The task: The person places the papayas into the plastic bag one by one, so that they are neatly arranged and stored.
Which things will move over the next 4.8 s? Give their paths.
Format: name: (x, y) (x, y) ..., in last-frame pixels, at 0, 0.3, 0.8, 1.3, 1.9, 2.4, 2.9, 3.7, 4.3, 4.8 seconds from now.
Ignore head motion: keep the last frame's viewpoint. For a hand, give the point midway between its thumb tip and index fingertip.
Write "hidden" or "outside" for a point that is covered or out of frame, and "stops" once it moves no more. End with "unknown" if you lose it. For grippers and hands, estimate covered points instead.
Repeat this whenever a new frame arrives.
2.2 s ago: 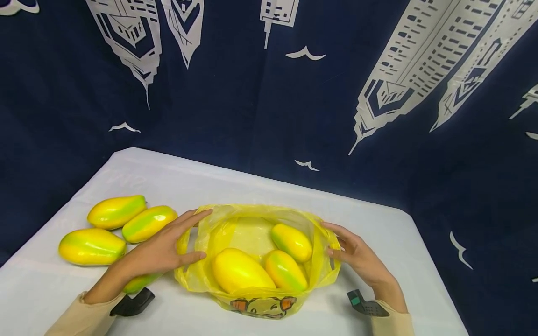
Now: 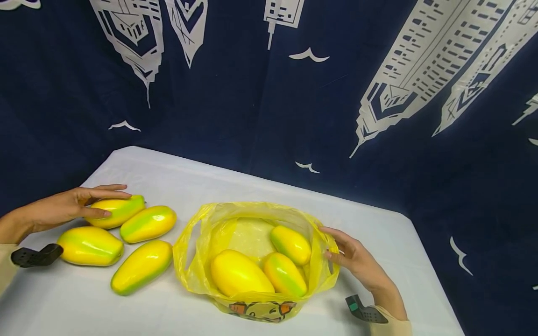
yellow-green papaya: (116, 211) (116, 212) (116, 212) (115, 207) (134, 194) (169, 190) (205, 200) (249, 222) (252, 234) (250, 241)
left hand: (126, 207) (123, 210) (123, 210) (122, 202) (141, 190) (174, 186) (209, 198) (255, 221) (259, 232) (258, 239)

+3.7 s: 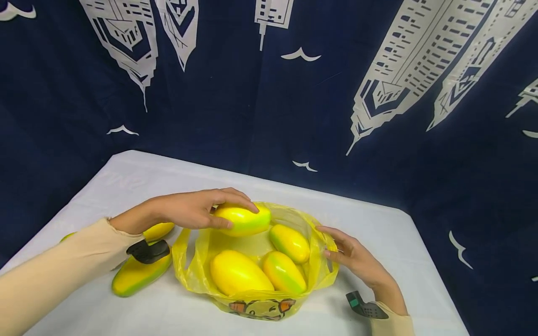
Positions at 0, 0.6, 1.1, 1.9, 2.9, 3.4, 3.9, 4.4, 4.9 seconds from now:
yellow-green papaya: (241, 220) (247, 232) (245, 239) (242, 251) stops
left hand: (251, 219) (255, 230) (255, 238) (251, 249) (251, 246) (254, 237) (249, 224) (232, 215) (200, 196)

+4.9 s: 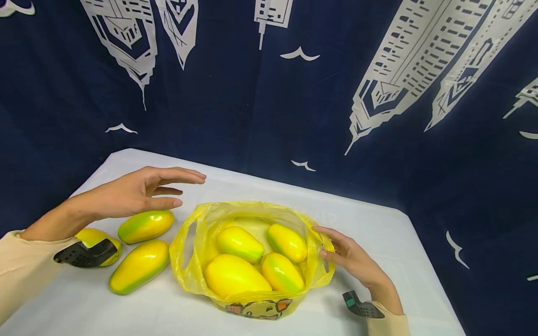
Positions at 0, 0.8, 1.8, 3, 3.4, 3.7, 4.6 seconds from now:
yellow-green papaya: (146, 226) (146, 226) (149, 227) (157, 205) (173, 194) (190, 189) (251, 222)
left hand: (198, 194) (163, 214) (166, 221) (171, 199) (183, 188) (195, 184) (260, 221)

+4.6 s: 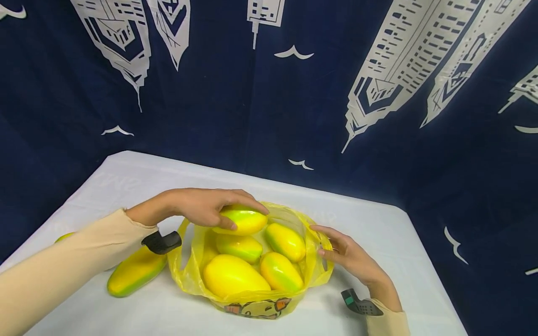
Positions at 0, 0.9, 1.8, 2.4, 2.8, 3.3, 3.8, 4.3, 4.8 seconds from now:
yellow-green papaya: (240, 221) (255, 222) (252, 226) (253, 224) (251, 228) (249, 228) (248, 228) stops
left hand: (256, 221) (271, 224) (270, 223) (269, 222) (267, 226) (262, 227) (259, 227) (257, 228) (231, 222)

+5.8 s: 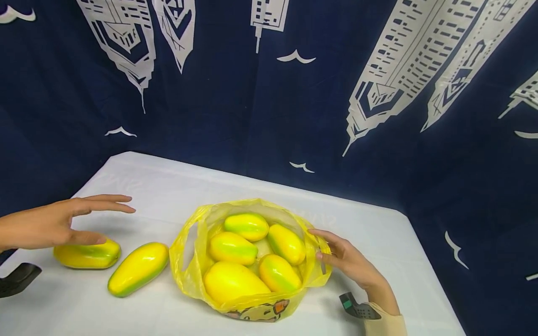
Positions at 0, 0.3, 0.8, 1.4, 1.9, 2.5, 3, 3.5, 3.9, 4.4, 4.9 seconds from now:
yellow-green papaya: (87, 252) (87, 252) (87, 252) (82, 252) (84, 249) (101, 233) (125, 226) (157, 220) (190, 219) (232, 226) (257, 232)
left hand: (127, 228) (110, 237) (104, 246) (105, 248) (105, 245) (122, 229) (144, 223) (175, 219) (208, 223) (249, 225) (272, 232)

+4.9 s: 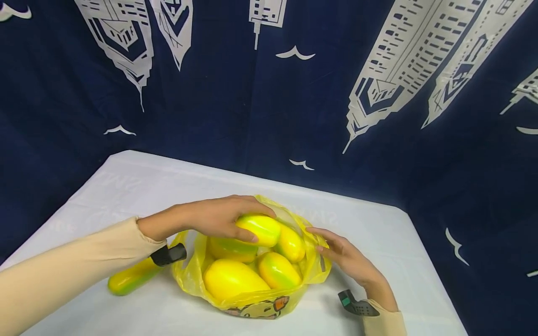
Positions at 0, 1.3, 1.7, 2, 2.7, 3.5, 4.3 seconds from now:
yellow-green papaya: (256, 231) (265, 236) stops
left hand: (271, 230) (282, 235) (279, 233) (276, 229) (245, 197) (164, 201) (154, 250)

